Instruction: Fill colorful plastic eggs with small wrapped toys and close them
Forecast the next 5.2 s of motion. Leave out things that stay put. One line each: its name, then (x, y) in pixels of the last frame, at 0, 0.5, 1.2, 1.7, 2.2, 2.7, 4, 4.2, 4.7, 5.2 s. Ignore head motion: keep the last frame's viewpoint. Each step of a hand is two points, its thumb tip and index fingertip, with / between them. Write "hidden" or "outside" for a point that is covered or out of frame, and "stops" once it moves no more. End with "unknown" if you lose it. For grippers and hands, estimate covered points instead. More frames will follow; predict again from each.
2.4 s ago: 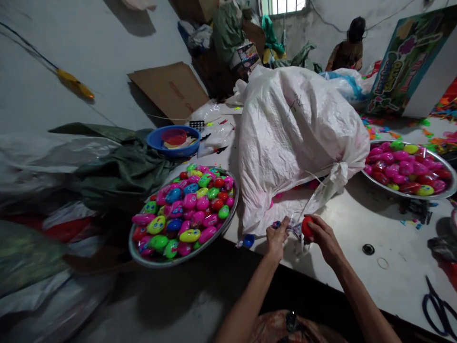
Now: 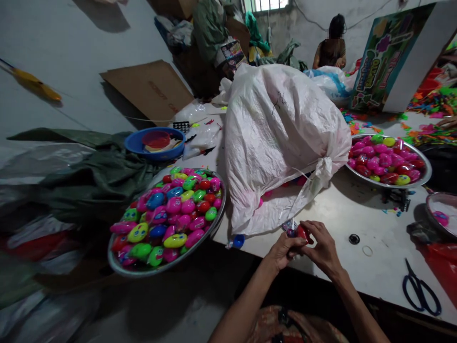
bunch of printed plastic wrappers: (289, 230) (278, 227) (261, 228) (268, 223) (274, 228) (280, 226) (292, 229) (297, 231) (276, 222) (269, 224)
pink plastic egg: hidden hidden hidden (292, 204) (295, 223) (303, 227) (307, 230) (312, 236) hidden hidden
left hand: (306, 241)/(304, 239) (281, 218)/(283, 217) (267, 224)/(267, 223) (276, 220)/(275, 225) (286, 227)/(283, 230) (284, 219)/(286, 229) (305, 228)/(305, 230) (310, 234)/(309, 238) (284, 219)/(282, 219) (282, 224)/(277, 225)
right hand: (299, 242)/(301, 221) (366, 275)/(365, 260) (287, 183)/(287, 179) (290, 206)/(292, 201) (294, 225)/(294, 222) (302, 232)/(305, 227) (310, 241)/(313, 230) (315, 244)/(317, 232) (322, 226)/(320, 218) (291, 210)/(293, 206)

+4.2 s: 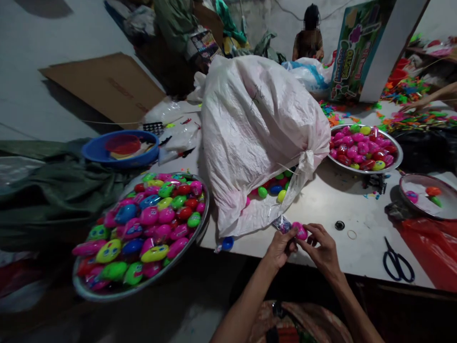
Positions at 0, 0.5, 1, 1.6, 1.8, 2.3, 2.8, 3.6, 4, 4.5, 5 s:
bunch of printed plastic wrappers: (284, 228) (263, 221) (256, 224) (263, 225) (264, 224) (272, 225) (274, 226) (263, 228) (247, 230) (263, 227) (269, 227)
yellow plastic egg: (281, 196) (281, 196) (273, 203) (283, 216) (283, 219) (287, 224) (286, 224) hidden hidden hidden hidden
blue plastic egg: (276, 190) (276, 190) (276, 190) (276, 190) (276, 190) (276, 190) (276, 190) (276, 190) (276, 190) (283, 219) (289, 227)
left hand: (297, 229)/(297, 233) (271, 217)/(270, 218) (269, 222)/(265, 224) (271, 216)/(270, 226) (270, 215)/(271, 226) (283, 221)/(284, 221) (287, 224)/(289, 223) (268, 221)/(271, 221) (258, 224)/(254, 226) (273, 223)/(272, 228) (274, 218)/(275, 231)
right hand: (302, 238)/(303, 226) (308, 219)/(306, 211) (277, 208)/(279, 202) (290, 218)/(293, 214) (289, 223)/(294, 216) (291, 230)/(296, 225) (291, 233)/(296, 227) unknown

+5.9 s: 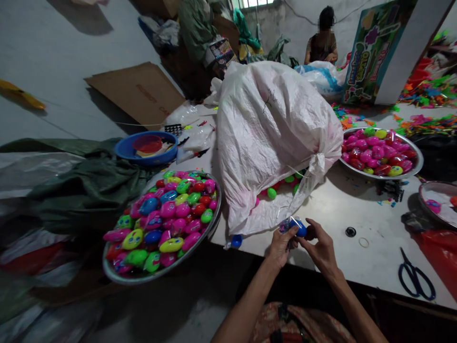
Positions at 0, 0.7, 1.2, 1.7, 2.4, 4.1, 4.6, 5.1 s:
bunch of printed plastic wrappers: (286, 228) (289, 228) (270, 229) (258, 226) (273, 226) hidden (300, 237) (294, 236)
green plastic egg: (271, 193) (271, 193) (271, 193) (275, 197) (300, 225) (304, 231) (314, 237) (380, 283)
left hand: (298, 227)/(296, 227) (303, 228)/(301, 232) (277, 222)/(278, 221) (269, 221)/(264, 223) (283, 224)/(280, 227) unknown

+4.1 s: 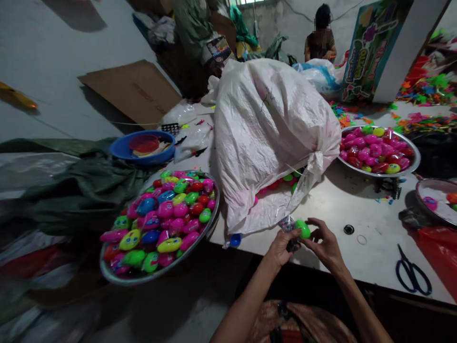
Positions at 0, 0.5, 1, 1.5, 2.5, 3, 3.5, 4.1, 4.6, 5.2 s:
bunch of printed plastic wrappers: hidden (299, 236) (293, 235) (263, 227) (276, 226) (280, 226) (283, 225) (285, 226) (287, 226) (298, 241)
green plastic egg: (302, 230) (313, 235) (376, 279) hidden hidden hidden hidden hidden hidden hidden
green plastic egg: hidden hidden hidden hidden (300, 223) (296, 229) (298, 226) (301, 225) (303, 227) (313, 234)
right hand: (304, 237)/(308, 222) (316, 246)/(321, 234) (370, 281)/(374, 272) unknown

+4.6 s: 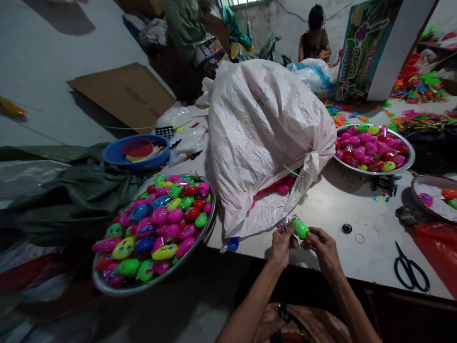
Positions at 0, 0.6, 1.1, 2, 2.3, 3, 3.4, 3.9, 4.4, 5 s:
bunch of printed plastic wrappers: (284, 229) (296, 243) (266, 224) (271, 226) (273, 225) (283, 228) (284, 228) (284, 229) (267, 226) (257, 227)
green plastic egg: (301, 229) (310, 235) hidden hidden hidden hidden hidden hidden hidden hidden
pink plastic egg: (283, 189) (283, 189) (283, 189) (289, 220) (293, 227) (294, 228) (295, 226) (294, 227) hidden hidden
left hand: (293, 223)/(296, 224) (304, 232)/(306, 236) (274, 217)/(274, 219) (281, 222)/(279, 229) (278, 218)/(278, 231) (292, 225)/(293, 229) (295, 226)/(292, 224) (301, 231)/(297, 234) (271, 217)/(274, 218) (265, 223)/(263, 224)
right hand: (307, 235)/(306, 230) (312, 246)/(313, 223) (297, 200)/(297, 195) (292, 223)/(292, 218) (295, 233)/(296, 223) (300, 235)/(303, 220) (300, 236)/(307, 223) (301, 235)/(301, 219) (372, 275)/(369, 262) (272, 198)/(274, 190)

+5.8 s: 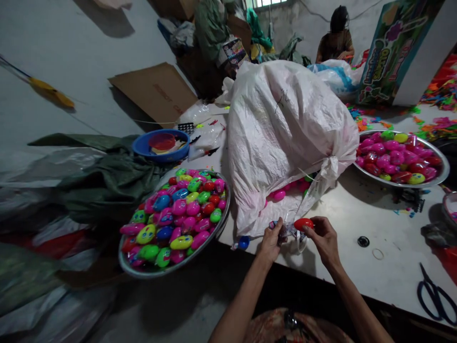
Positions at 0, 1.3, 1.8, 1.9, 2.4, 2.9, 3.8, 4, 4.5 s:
bunch of printed plastic wrappers: (281, 230) (296, 232) (274, 228) (270, 228) (275, 225) (287, 230) (289, 230) (291, 230) (295, 232)
red plastic egg: (303, 225) (310, 234) hidden hidden hidden hidden hidden hidden hidden
pink plastic egg: hidden hidden hidden hidden (295, 221) (307, 225) (305, 233) (305, 231) (309, 234)
left hand: (282, 218)/(283, 228) (314, 238)/(312, 239) (280, 222)/(281, 222) (279, 223)/(277, 223) (286, 224)/(283, 223) (299, 231)/(295, 233) (296, 224)/(298, 229) (301, 227)/(300, 227) (312, 237)/(310, 239)
right hand: (306, 227)/(310, 222) (311, 243)/(315, 228) (332, 244)/(330, 236) (295, 208)/(293, 202) (294, 223)/(292, 221) (306, 227)/(305, 224) (308, 241)/(309, 227) (309, 238)/(311, 233) (312, 242)/(316, 231)

